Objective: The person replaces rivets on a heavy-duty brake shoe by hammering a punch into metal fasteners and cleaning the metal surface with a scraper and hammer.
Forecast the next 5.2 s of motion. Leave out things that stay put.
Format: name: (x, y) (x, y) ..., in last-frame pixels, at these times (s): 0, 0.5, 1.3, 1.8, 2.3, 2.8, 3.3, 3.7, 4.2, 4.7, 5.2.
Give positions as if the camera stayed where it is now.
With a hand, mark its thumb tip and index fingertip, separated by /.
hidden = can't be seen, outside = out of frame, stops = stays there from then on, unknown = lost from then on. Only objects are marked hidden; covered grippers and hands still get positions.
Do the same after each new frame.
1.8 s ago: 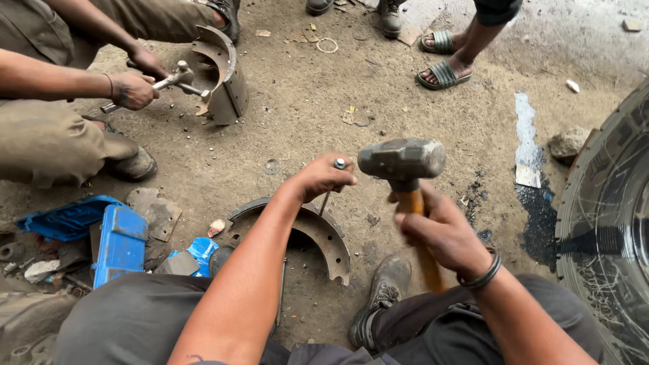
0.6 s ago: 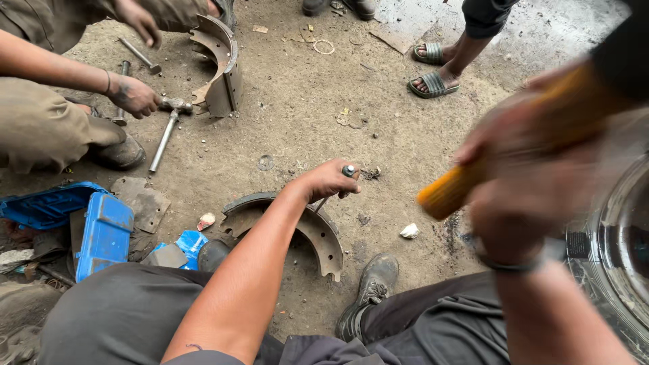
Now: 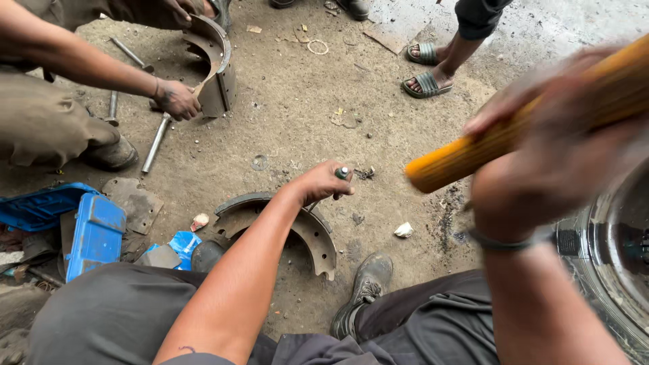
sledge hammer with orange handle: (578, 96) (561, 113) (479, 132) (531, 108) (484, 130) (405, 178) (378, 190) (363, 206) (391, 163) (424, 143) (403, 160)
green-handled screwdriver: (339, 179) (337, 177) (335, 179) (332, 181) (330, 180) (328, 185) (327, 189) (320, 189) (310, 190) (310, 193) (313, 203)
left hand: (353, 191)/(341, 186) (351, 191)/(341, 187) (349, 192)/(339, 188) (348, 193)/(341, 188) (347, 194)/(337, 189) (345, 199)/(337, 192) (344, 202)/(335, 193) (341, 202)/(341, 192) (330, 196)/(315, 196) (331, 198)/(314, 195) (329, 210)/(315, 206)
right hand: (505, 122)/(500, 107) (472, 144)/(475, 115) (415, 152)/(412, 148) (471, 139)/(476, 129) (451, 159)/(447, 146) (395, 201)/(397, 191) (368, 204)/(375, 195) (352, 221)/(365, 211) (362, 183)/(374, 191) (397, 173)/(405, 164) (381, 182)/(385, 168)

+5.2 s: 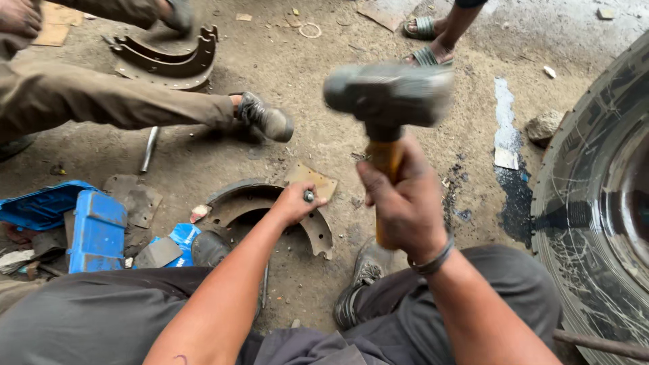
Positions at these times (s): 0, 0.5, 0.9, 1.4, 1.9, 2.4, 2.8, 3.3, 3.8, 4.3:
sledge hammer with orange handle: (385, 147) (380, 169) (356, 191) (370, 178) (343, 195) (340, 203) (337, 204) (337, 205) (334, 203) (311, 150)
green-handled screwdriver: (308, 197) (323, 184) (326, 195) (246, 198) (213, 152) (224, 147) (244, 142) (244, 142) (253, 150) (278, 160)
left hand: (325, 203)/(311, 200) (342, 192)/(328, 195) (341, 205)/(335, 193) (249, 182)/(259, 193) (230, 134)/(225, 144) (236, 125)/(233, 131) (258, 135)/(258, 131) (261, 139)/(263, 137) (268, 146)/(273, 145) (300, 162)/(289, 169)
right hand: (363, 172)/(368, 157) (366, 183)/(371, 167) (350, 203)/(360, 195) (357, 175)/(362, 178) (329, 196)/(334, 198) (327, 206)/(330, 208) (323, 207)/(327, 209) (323, 211)/(327, 212) (320, 209)/(325, 208) (300, 177)/(311, 153)

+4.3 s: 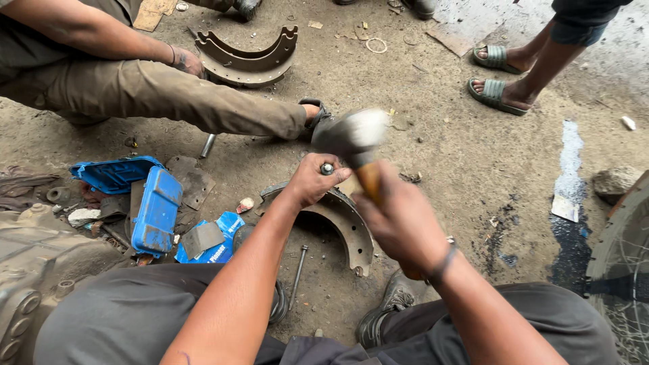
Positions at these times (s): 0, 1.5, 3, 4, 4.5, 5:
sledge hammer with orange handle: (368, 172) (505, 121) (377, 165) (435, 122) (412, 156) (380, 212)
green-handled screwdriver: (327, 170) (343, 158) hidden (329, 156) (329, 167) (330, 199)
left hand: (347, 176)/(336, 180) (362, 169)/(347, 168) (365, 167)/(366, 147) (345, 165)/(329, 168) (346, 173)/(334, 174) (356, 198)/(355, 188)
right hand: (353, 197)/(367, 175) (434, 153)/(442, 134) (363, 183)/(377, 174) (411, 144)/(420, 134) (394, 162)/(398, 160) (369, 213)/(375, 201)

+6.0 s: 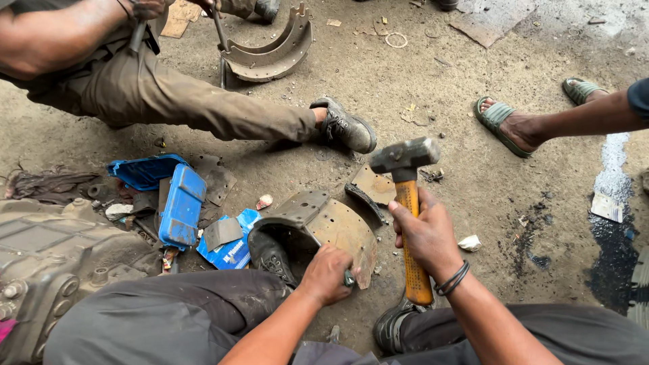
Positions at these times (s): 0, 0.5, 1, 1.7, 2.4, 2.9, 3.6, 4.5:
sledge hammer with orange handle: (408, 198) (367, 244) (362, 251) (363, 248) (392, 228) (385, 230) (391, 252) (406, 237)
green-handled screwdriver: (348, 278) (294, 213) (259, 172) (307, 189) (318, 206) (333, 210) hidden (286, 170)
left hand: (348, 282)/(347, 270) (316, 206)/(311, 210) (273, 153)/(274, 165) (330, 183)/(326, 191) (331, 215)/(337, 211) (342, 219)/(347, 214) (358, 243)/(363, 237) (301, 167)/(299, 161)
right hand: (392, 204)/(399, 197) (356, 252)/(365, 256) (357, 261)/(363, 256) (358, 257)/(366, 256) (363, 245)/(362, 220) (366, 247)/(376, 245) (381, 263)/(394, 250) (391, 243)/(398, 244)

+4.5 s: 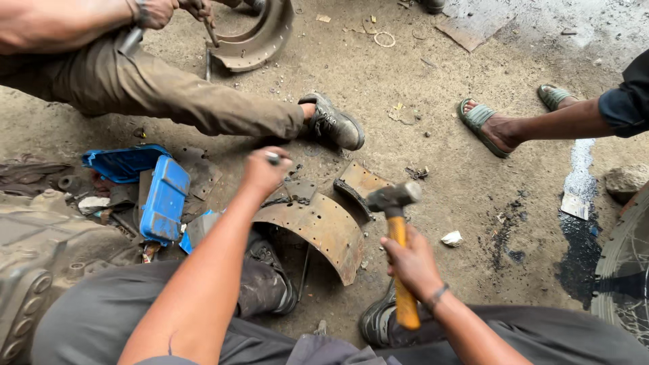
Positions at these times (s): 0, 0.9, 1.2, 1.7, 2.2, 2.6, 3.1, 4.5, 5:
sledge hammer with orange handle: (398, 231) (376, 240) (397, 244) (391, 241) (387, 238) (380, 231) (373, 229) stops
green-handled screwdriver: (276, 162) (231, 150) (231, 138) (242, 165) (247, 165) (261, 170) (411, 157) (321, 172) (357, 179)
tan brake lining piece: (361, 181) (361, 181) (361, 181) (361, 181) (361, 181) (361, 181) (361, 181) (355, 187) (393, 191)
grey-brown brake lining piece: (272, 173) (272, 173) (272, 173) (272, 173) (261, 152) (302, 141) (439, 192) (538, 186) (538, 186)
grey brake lining piece: (297, 192) (267, 154) (264, 150) (264, 150) (263, 159) (290, 154) (449, 194) (514, 222) (514, 222)
left hand: (292, 159)/(289, 153) (247, 146)/(247, 144) (239, 135)/(236, 134) (245, 170)/(239, 168) (253, 172)/(240, 161) (273, 166)/(272, 158) (437, 173)/(440, 171) (343, 179)/(334, 166) (396, 182)/(385, 174)
right hand: (382, 237)/(389, 238) (363, 247)/(368, 246) (392, 242)/(391, 245) (391, 242)/(397, 239) (387, 237)/(394, 234) (383, 236)/(383, 232) (374, 239)/(376, 238) (371, 231)/(378, 227) (365, 232)/(368, 231)

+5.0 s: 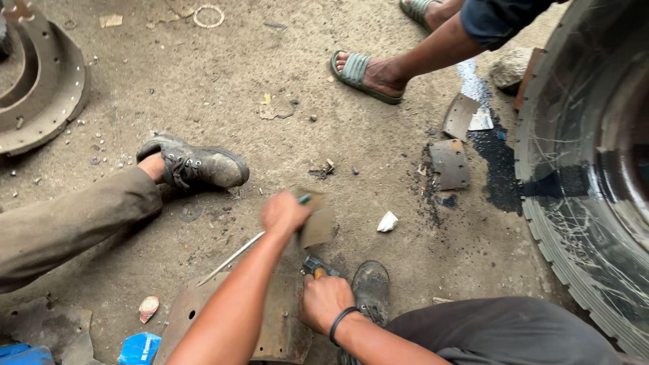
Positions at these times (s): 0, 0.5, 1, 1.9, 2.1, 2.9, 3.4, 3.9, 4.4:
sledge hammer with orange handle: (318, 272) (305, 277) (292, 283) (309, 291) (309, 291) (309, 291) (309, 291) hidden hidden
green-handled screwdriver: (269, 230) (304, 197) outside (261, 278) (282, 258) (293, 252) (290, 244) (282, 259) (265, 279)
curved metal brake shoe: (269, 314) (269, 314) (269, 314) (269, 314) (220, 326) (231, 255) (215, 289) (212, 302) (190, 355)
tan brake lining piece: (316, 218) (415, 188) stops
left hand: (314, 209)/(298, 201) (322, 199)/(311, 187) (137, 343)/(140, 347) (219, 318)/(219, 292) (178, 349)/(167, 349) (239, 273)/(245, 269) (215, 291)/(218, 290) (199, 298)/(203, 297) (150, 300)/(127, 306)
right hand: (309, 298)/(313, 291) (307, 290)/(312, 288) (300, 297)/(304, 289) (262, 302)/(266, 299) (273, 288)/(273, 287) (288, 276)/(287, 274) (271, 273)/(266, 270) (269, 282)/(256, 277) (259, 300)/(245, 300)

